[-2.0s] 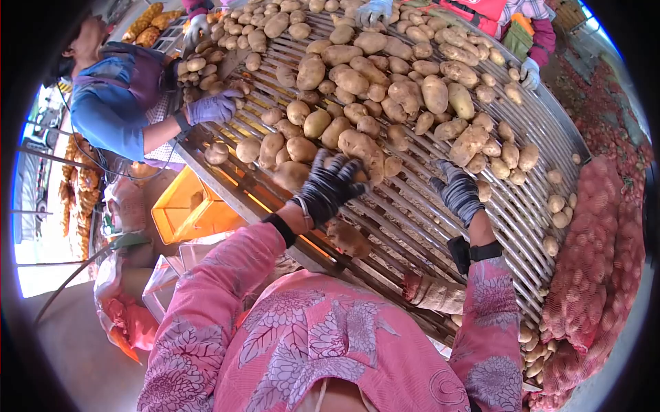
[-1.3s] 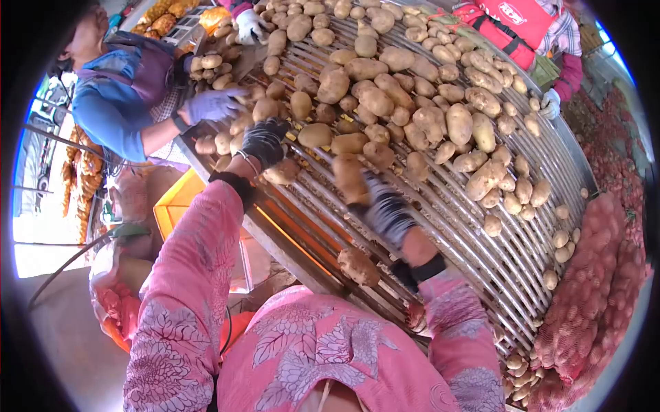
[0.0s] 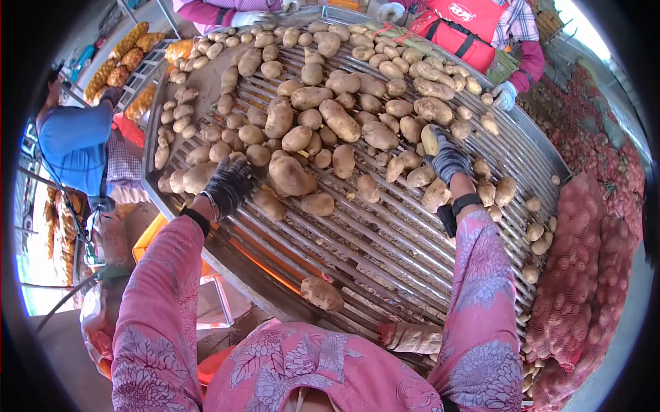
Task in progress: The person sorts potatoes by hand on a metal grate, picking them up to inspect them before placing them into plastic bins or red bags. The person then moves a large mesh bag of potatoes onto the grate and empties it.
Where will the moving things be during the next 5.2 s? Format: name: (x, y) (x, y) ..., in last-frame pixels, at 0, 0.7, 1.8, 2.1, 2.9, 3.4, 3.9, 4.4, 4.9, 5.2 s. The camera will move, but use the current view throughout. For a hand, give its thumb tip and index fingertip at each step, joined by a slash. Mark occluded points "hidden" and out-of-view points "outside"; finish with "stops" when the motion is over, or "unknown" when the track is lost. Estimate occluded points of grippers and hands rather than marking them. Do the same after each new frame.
handful of small potatoes: hidden hidden (324, 239) (290, 254) (308, 257) (310, 254) (316, 255) (322, 255) (264, 244) (234, 245)
smooth yellowish oval potato: (431, 139) (346, 264) stops
left hand: (245, 197)/(254, 181) (307, 206)/(317, 189) (310, 210)/(328, 215) (284, 221)/(291, 236) (302, 227)/(318, 229) (304, 226)/(317, 230) (309, 226)/(321, 232) (313, 224)/(334, 219) (254, 230)/(271, 227) (217, 228)/(237, 222)
right hand: (425, 153)/(432, 125) (392, 180)/(389, 161) (327, 234)/(318, 212) (396, 147)/(403, 134) (408, 159)/(424, 138) (411, 152)/(424, 135) (421, 153)/(422, 146) (332, 245)/(319, 228) (281, 176)/(277, 155) (321, 209)/(314, 191)

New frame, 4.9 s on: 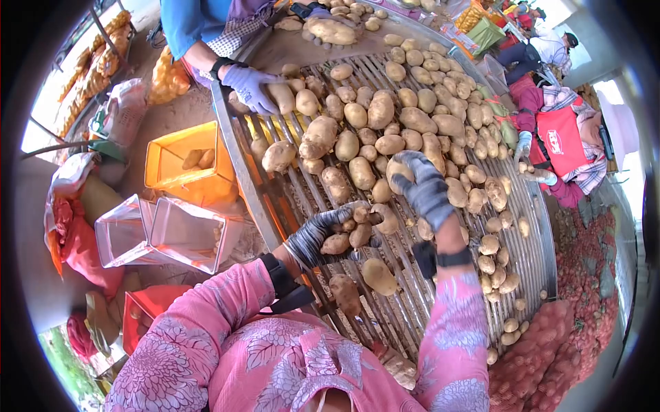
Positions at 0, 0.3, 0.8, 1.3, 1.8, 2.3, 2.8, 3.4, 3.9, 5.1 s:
handful of small potatoes: (349, 232) (321, 217) (297, 200) (288, 174) (244, 193) (129, 308) hidden hidden hidden hidden
left hand: (348, 214)/(362, 220) (312, 191)/(336, 197) (292, 174)/(305, 185) (274, 153)/(299, 151) (218, 172)/(243, 163) (116, 308)/(117, 303) (154, 249)/(147, 236) (314, 211)/(339, 186) (294, 153)/(311, 136) (385, 280)/(413, 272)
right hand: (389, 180)/(393, 159) (386, 222)/(388, 203) (363, 135)/(369, 127) (365, 136)/(364, 123) (276, 200)/(285, 172) (301, 224)/(298, 216) (492, 267)/(508, 263) outside (556, 338)/(571, 327) (529, 354)/(539, 347)

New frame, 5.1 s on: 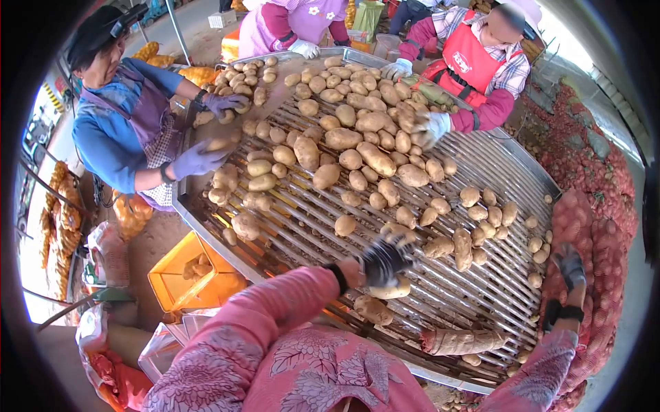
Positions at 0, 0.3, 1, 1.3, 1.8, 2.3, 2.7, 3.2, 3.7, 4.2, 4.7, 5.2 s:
rolled brown sack pusher: (464, 341) (464, 341) (464, 341) (464, 341) (464, 341) (464, 341) (459, 345) (476, 293) (375, 223) (308, 166) (448, 205) (377, 158)
left hand: (394, 280)/(413, 261) (379, 292)/(399, 275) (306, 288)/(300, 268) (301, 281)/(292, 260) (306, 280)/(295, 262) (305, 285)/(300, 263) (307, 289)/(310, 268) (282, 275)/(281, 255) (269, 256)/(266, 244) (267, 255)/(264, 243) (269, 256)/(264, 240) (269, 252)/(262, 236)
right hand: (560, 258)/(566, 246) (514, 276)/(522, 261) (442, 251)/(460, 221) (419, 245)/(424, 213) (472, 233)/(489, 217) (443, 266)/(448, 239) (459, 355)/(476, 331) (469, 304)/(481, 292) (360, 214)/(385, 211) (298, 160)/(321, 143) (451, 194)/(464, 194) (378, 146)/(392, 143)

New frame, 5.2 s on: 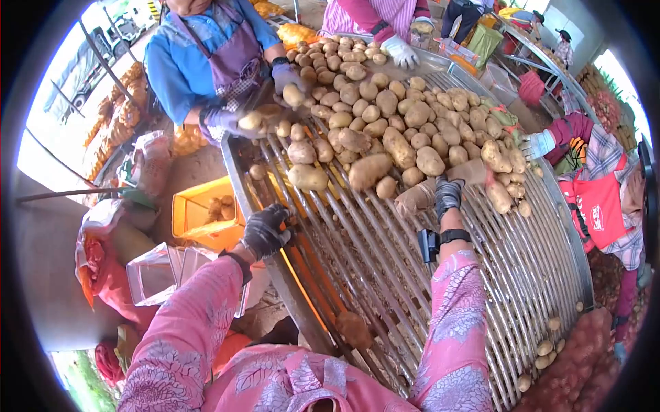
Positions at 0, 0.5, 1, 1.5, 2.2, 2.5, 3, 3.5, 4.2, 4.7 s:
rolled brown sack pusher: (441, 186) (479, 284) (394, 350) (335, 319) (344, 319) stops
left hand: (288, 231)/(289, 212) (286, 228)/(287, 210) (286, 229)/(286, 215) (279, 200)/(284, 187) (373, 375)/(385, 365) (382, 398)/(392, 391) outside outside outside outside
right hand: (447, 174)/(463, 178) (475, 287)/(488, 271) (376, 367)/(400, 350) (353, 375)/(371, 354) outside outside outside outside outside outside

